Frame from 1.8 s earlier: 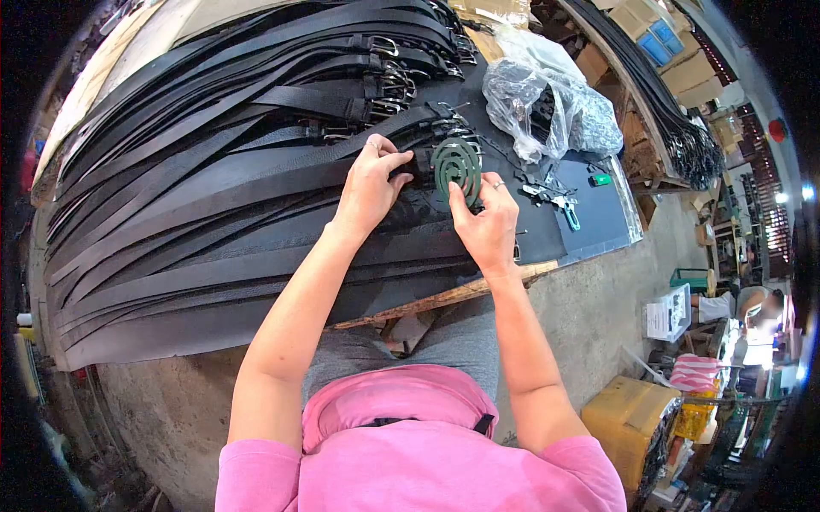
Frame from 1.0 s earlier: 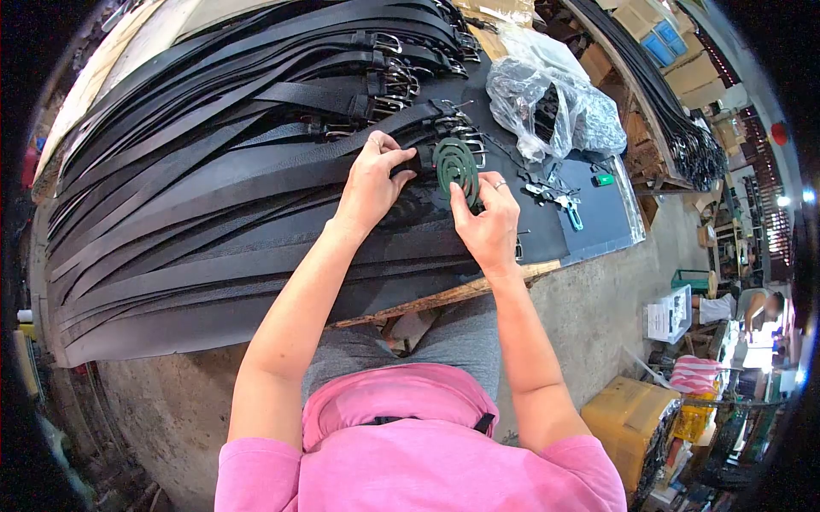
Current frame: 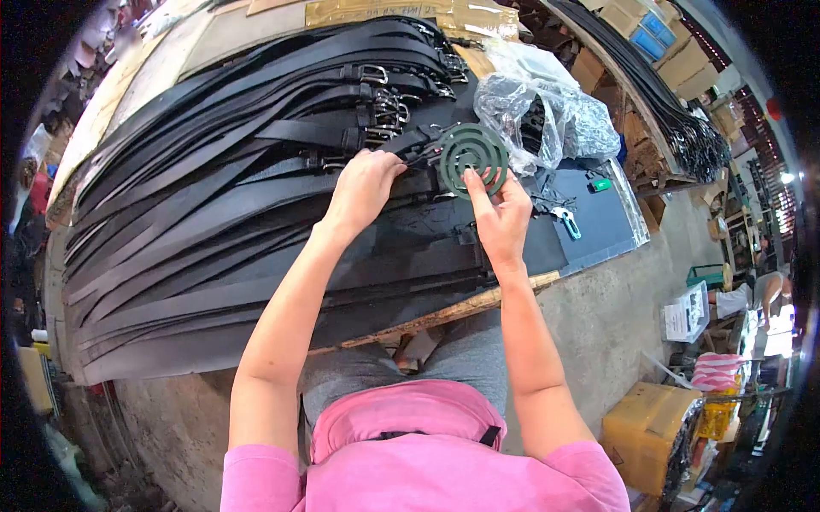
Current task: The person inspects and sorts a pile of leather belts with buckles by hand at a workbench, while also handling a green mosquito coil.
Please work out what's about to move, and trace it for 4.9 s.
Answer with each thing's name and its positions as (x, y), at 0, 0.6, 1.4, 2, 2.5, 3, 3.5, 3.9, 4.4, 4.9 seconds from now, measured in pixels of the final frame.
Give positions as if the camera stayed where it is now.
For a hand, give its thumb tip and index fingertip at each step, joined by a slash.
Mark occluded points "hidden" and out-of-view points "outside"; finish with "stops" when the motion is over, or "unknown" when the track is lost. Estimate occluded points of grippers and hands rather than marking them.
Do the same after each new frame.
green mosquito coil: (473, 159) (473, 145) (444, 156) (437, 161) (461, 152) (469, 157) (464, 162) (453, 167) stops
black leather belt with buckle: (250, 215) (237, 198) (235, 200) (237, 202) (233, 196) (221, 215) (236, 199) stops
left hand: (401, 172)/(400, 165) (399, 155)/(398, 152) (401, 155)/(392, 157) (400, 153)/(390, 158) (419, 175)/(397, 163) (419, 172)/(403, 165) (418, 173)/(409, 175) (415, 171)/(405, 175) (414, 170)/(405, 174) (403, 174)/(395, 176)
right hand: (470, 174)/(470, 174) (472, 154)/(463, 150) (444, 165)/(440, 165) (436, 173)/(438, 168) (461, 160)/(456, 162) (470, 166)/(464, 168) (464, 171)/(462, 171) (454, 178)/(454, 176) stops

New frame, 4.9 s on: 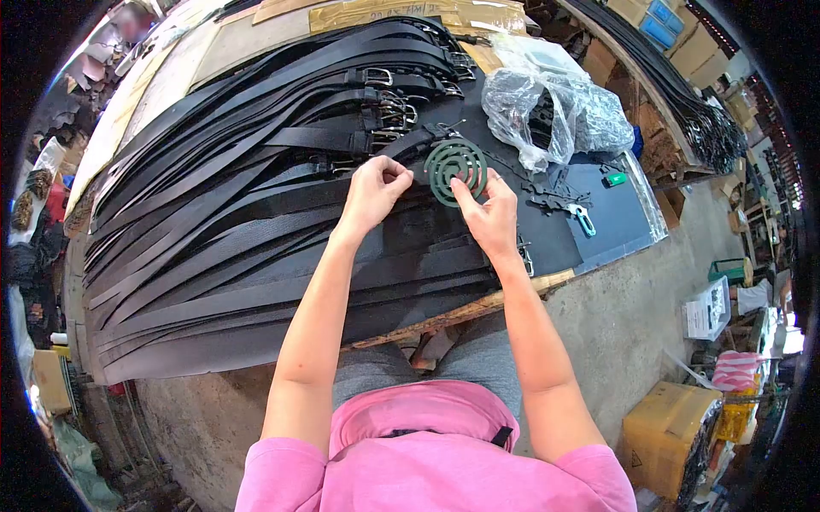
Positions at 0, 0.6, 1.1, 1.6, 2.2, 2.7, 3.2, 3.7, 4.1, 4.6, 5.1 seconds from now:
green mosquito coil: (456, 172) (441, 181) (466, 177) (458, 180) (461, 180) (479, 137) (623, 157) (557, 185) (538, 210) (636, 267) (636, 271)
black leather belt with buckle: (250, 211) (250, 210) (250, 209) (252, 209) (252, 209) (252, 208) (317, 205) (296, 267) (319, 282) (333, 275) (292, 287)
left hand: (410, 175)/(403, 178) (403, 181)/(397, 181) (426, 202)/(411, 191) (417, 185)/(408, 185) (410, 185)/(401, 174) (403, 188)/(403, 169) (115, 253)/(119, 227) (52, 310)/(49, 298) (124, 332)/(118, 309) (116, 316)/(103, 298) (371, 206)/(368, 191)
right hand: (457, 182)/(458, 176) (447, 194)/(446, 185) (467, 186)/(467, 180) (462, 190)/(462, 181) (462, 188)/(463, 179) (499, 144)/(477, 142) (633, 167)/(622, 178) (573, 195)/(565, 209) (552, 217)/(537, 211) (650, 266)/(638, 267) (646, 270)/(637, 271)

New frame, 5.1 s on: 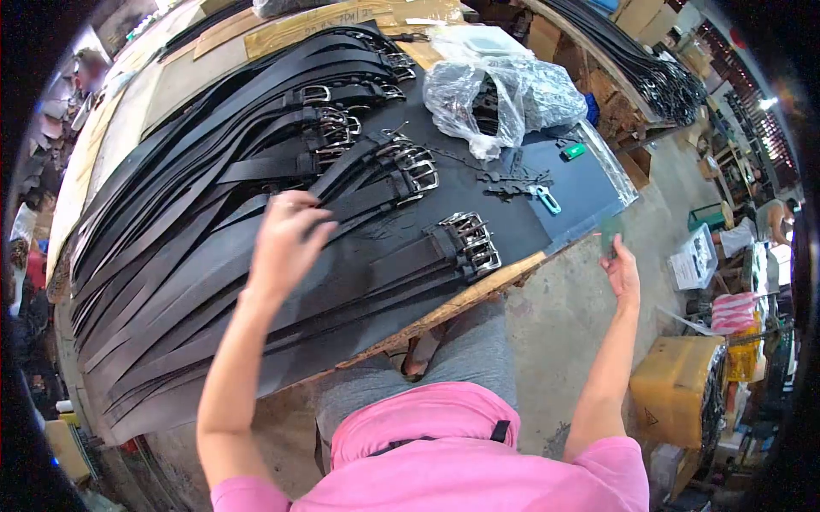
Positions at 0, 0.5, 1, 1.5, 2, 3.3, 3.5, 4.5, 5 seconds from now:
green mosquito coil: (610, 239) (615, 200) (510, 122) (401, 97) (395, 118) (400, 120) (413, 113) (423, 113) (408, 120)
black leather belt with buckle: (237, 265) (235, 265) (214, 254) (206, 247) (220, 252) (220, 255) (220, 248) (218, 235) (214, 241)
left hand: (324, 228)/(319, 214) (395, 206)/(389, 182) (378, 168)/(369, 147) (366, 155)/(353, 145) (360, 150)/(356, 147) (370, 161)/(358, 159) (377, 165)/(361, 165) (380, 137)/(372, 137) (371, 135)/(365, 137)
right hand: (620, 237)/(610, 239) (617, 216)/(611, 212) (515, 145)/(509, 141) (402, 106)/(403, 108) (399, 128)/(406, 130) (403, 129)/(406, 130) (415, 122)/(417, 125) (427, 116)/(421, 115) (413, 127)/(416, 125)

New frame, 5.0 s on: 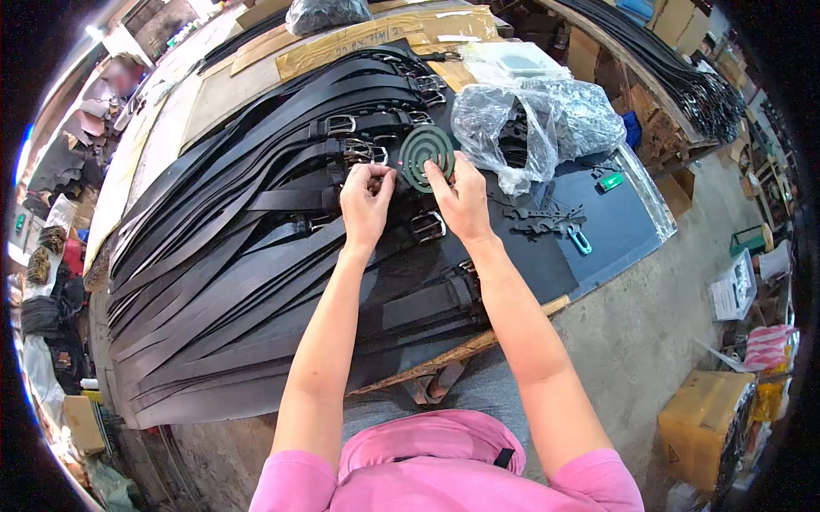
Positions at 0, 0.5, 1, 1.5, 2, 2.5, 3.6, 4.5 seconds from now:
green mosquito coil: (427, 159) (422, 165) (419, 166) (434, 169) (436, 171) (439, 168) (427, 172) (401, 168)
left hand: (391, 171)/(386, 173) (392, 178)/(386, 176) (393, 177)/(387, 176) (392, 184)/(391, 176) stops
right hand: (430, 167)/(435, 163) (426, 173)/(432, 172) (422, 175)/(429, 169) (436, 174)/(441, 174) (437, 179)/(443, 179) (440, 176)/(446, 177) (429, 180)/(437, 180) (403, 179)/(412, 174)

